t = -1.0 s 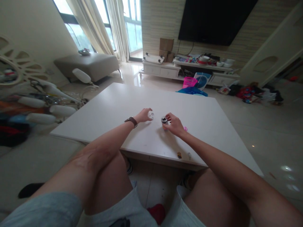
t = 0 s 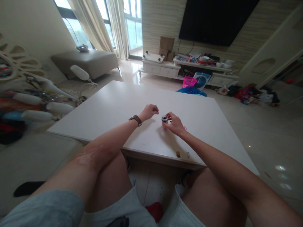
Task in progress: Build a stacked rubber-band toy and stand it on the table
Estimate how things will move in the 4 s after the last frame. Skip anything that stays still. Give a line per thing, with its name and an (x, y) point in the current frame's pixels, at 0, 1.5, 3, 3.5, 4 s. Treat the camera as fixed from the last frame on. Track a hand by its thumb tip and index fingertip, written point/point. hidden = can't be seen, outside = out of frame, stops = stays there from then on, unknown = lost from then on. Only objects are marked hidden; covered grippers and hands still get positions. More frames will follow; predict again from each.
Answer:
orange and black stacked toy body: (165, 122) (165, 124) (166, 124) (163, 128) (162, 127)
left hand: (158, 113)/(158, 113) (165, 117)/(165, 121) (166, 125)/(166, 125) (163, 123)/(165, 122) (163, 131)/(166, 123)

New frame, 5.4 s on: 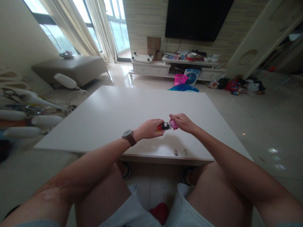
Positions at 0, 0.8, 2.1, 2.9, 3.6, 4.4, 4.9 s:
orange and black stacked toy body: (163, 127) (161, 123) (161, 120) (152, 109) (152, 111) (150, 114) (150, 114)
small white toy piece: (168, 125) (167, 123) (166, 118) hidden hidden hidden hidden
pink toy top piece: (174, 124) (172, 122) (169, 116) (153, 101) (152, 105) stops
left hand: (162, 131)/(162, 129) (161, 128)/(162, 124) (159, 123)/(160, 122) (153, 113)/(155, 106) (153, 116)/(153, 106) (149, 120)/(144, 109) (147, 126)/(143, 116)
right hand: (169, 114)/(171, 124) (169, 115)/(172, 126) (166, 114)/(169, 120) (148, 107)/(151, 104) (149, 110)/(150, 106) (150, 119)/(154, 109) (155, 129)/(158, 115)

